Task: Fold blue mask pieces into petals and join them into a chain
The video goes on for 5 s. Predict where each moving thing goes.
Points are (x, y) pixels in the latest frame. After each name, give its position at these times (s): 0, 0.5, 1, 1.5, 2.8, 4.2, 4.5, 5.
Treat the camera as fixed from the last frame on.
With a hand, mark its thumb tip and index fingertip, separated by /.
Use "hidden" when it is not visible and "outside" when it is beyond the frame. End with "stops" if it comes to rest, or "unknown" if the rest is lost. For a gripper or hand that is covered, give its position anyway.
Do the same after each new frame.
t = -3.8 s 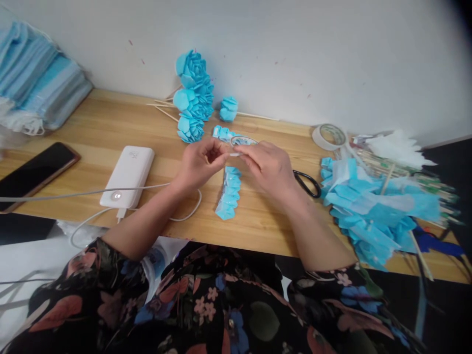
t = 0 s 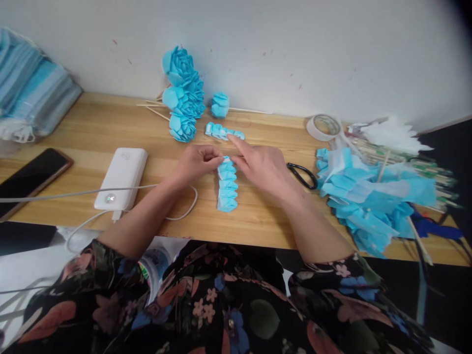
long blue petal chain: (227, 184) (223, 183) (225, 187) (224, 186) (222, 187) (225, 188) (224, 189) (225, 197)
thin white tape roll: hidden (240, 151) (240, 151) (240, 151) (240, 151) (259, 134) (250, 145) (255, 154)
black-handled scissors: (299, 175) (284, 177) (282, 177) (267, 191) (237, 188) (279, 168) (269, 173) (274, 189)
left hand: (225, 160)/(221, 164) (218, 157)/(217, 161) (221, 158)/(219, 163) (219, 161)/(221, 153) (221, 160)/(220, 164) (225, 159)/(220, 165) (225, 160)/(219, 166) (226, 164)/(220, 172)
right hand: (235, 158)/(231, 138) (276, 161)/(271, 158) (284, 181)/(289, 164) (268, 181)/(255, 184) (237, 180)/(241, 190) (269, 165)/(271, 165) (264, 179)/(264, 165) (263, 196)/(265, 176)

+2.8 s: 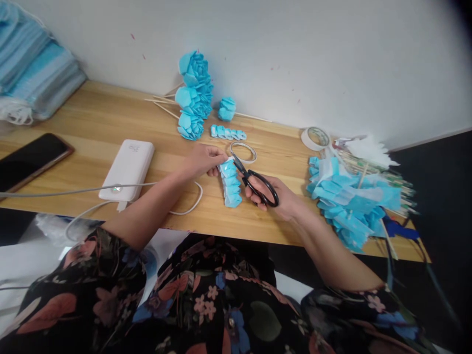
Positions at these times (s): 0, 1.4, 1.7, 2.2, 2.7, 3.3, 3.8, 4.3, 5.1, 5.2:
long blue petal chain: (230, 183) (234, 185) (233, 185) (234, 192) (239, 200) (239, 200) (234, 194) (246, 184) (255, 157) (255, 158)
thin white tape roll: (243, 152) (264, 139) (255, 147) (259, 156) (265, 159) (298, 181) stops
black-handled scissors: (252, 182) (280, 170) (270, 174) (274, 189) (271, 192) (282, 219) (270, 180) (267, 172) (262, 159) (262, 159)
left hand: (227, 159)/(226, 163) (230, 159)/(225, 164) (230, 160)/(225, 165) (232, 163)/(225, 171) (260, 172)/(255, 173) (280, 157)/(286, 156) (221, 167)/(214, 173) (238, 160)/(228, 161) (243, 147)/(230, 146) (243, 148)/(234, 147)
right hand: (247, 177)/(246, 188) (270, 167)/(270, 168) (264, 180)/(264, 167) (262, 195)/(264, 177) (260, 197)/(259, 180) (274, 224)/(266, 200) (256, 178)/(257, 168) unknown

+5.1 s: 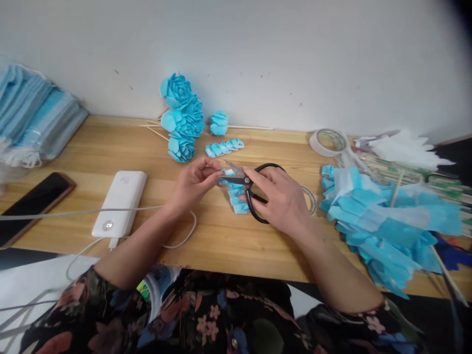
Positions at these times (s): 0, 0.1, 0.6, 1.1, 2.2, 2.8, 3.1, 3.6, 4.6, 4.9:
long blue petal chain: (236, 194) (236, 195) (234, 198) (234, 202) (234, 197) (233, 204) (229, 200) (236, 201) (235, 206) (231, 200)
black-handled scissors: (253, 186) (253, 186) (252, 187) (251, 191) (284, 174) stops
left hand: (230, 174)/(219, 171) (229, 175)/(223, 171) (230, 177)/(225, 177) (230, 178)/(226, 178) (228, 179)/(229, 162) (231, 183)/(231, 177) (230, 181)/(226, 183) (228, 175)/(227, 182) (228, 184)/(227, 190) (228, 184)/(227, 190)
right hand: (245, 191)/(240, 170) (244, 191)/(240, 170) (244, 192)/(239, 172) (243, 195)/(237, 177) (249, 176)/(243, 170) (237, 180)/(232, 181) (236, 184)/(229, 182) (244, 176)/(242, 180) (234, 181)/(234, 186) (235, 182)/(234, 188)

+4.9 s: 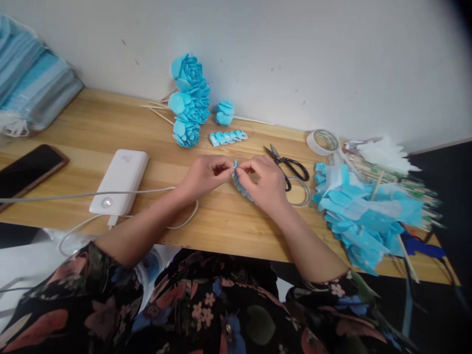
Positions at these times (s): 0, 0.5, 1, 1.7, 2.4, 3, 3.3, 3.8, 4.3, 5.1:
long blue petal chain: (239, 182) (238, 179) (238, 179) (237, 179) (234, 176) (240, 180) (238, 176) (237, 182) (233, 184) (231, 188)
left hand: (233, 170)/(231, 176) (233, 170)/(230, 177) (234, 170)/(231, 176) (227, 161)/(221, 166) (228, 157)/(220, 161) (233, 163)/(225, 164) (231, 160)/(226, 163) (228, 158)/(225, 164) (226, 161)/(224, 166) (227, 162)/(224, 169)
right hand: (241, 168)/(239, 175) (241, 169)/(238, 175) (242, 169)/(239, 175) (258, 156)/(257, 161) (307, 296)/(305, 301) (276, 190)/(269, 176) (244, 162)/(240, 154) (231, 168)/(234, 165) (240, 161)/(232, 159) (244, 164)/(230, 164)

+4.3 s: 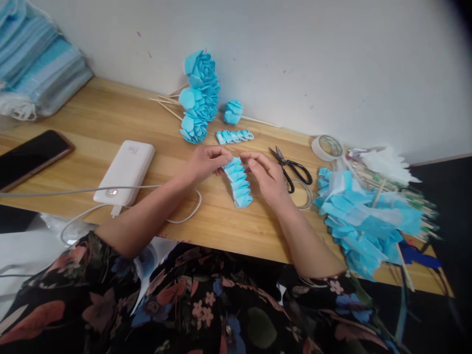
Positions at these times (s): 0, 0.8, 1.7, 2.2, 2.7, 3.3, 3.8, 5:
long blue petal chain: (238, 182) (236, 186) (237, 183) (238, 180) (238, 172) (237, 172) (238, 171) (243, 179)
left hand: (233, 159)/(230, 164) (233, 160)/(229, 167) (233, 157)/(231, 163) (234, 155)/(230, 161) (234, 148)/(228, 155) (226, 150)/(226, 147) (222, 139)/(225, 143) (235, 162)/(228, 169)
right hand: (247, 159)/(239, 158) (251, 162)/(236, 162) (252, 157)/(246, 149) (251, 158)/(244, 149) (242, 167)/(235, 158) (243, 169)/(235, 161) (244, 169)/(236, 165) (245, 163)/(245, 166)

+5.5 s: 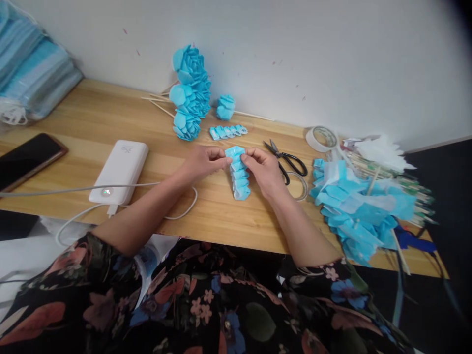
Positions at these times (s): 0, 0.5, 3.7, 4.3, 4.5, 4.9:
long blue petal chain: (238, 172) (233, 161) (242, 139) (239, 127) (234, 133) (231, 138)
left hand: (233, 161)/(223, 167) (227, 152)/(218, 160) unknown
right hand: (240, 156)/(241, 159) (246, 149)/(235, 150) (252, 148)/(254, 145) (257, 135)/(248, 127) (252, 137)/(241, 128) (249, 138)/(241, 131)

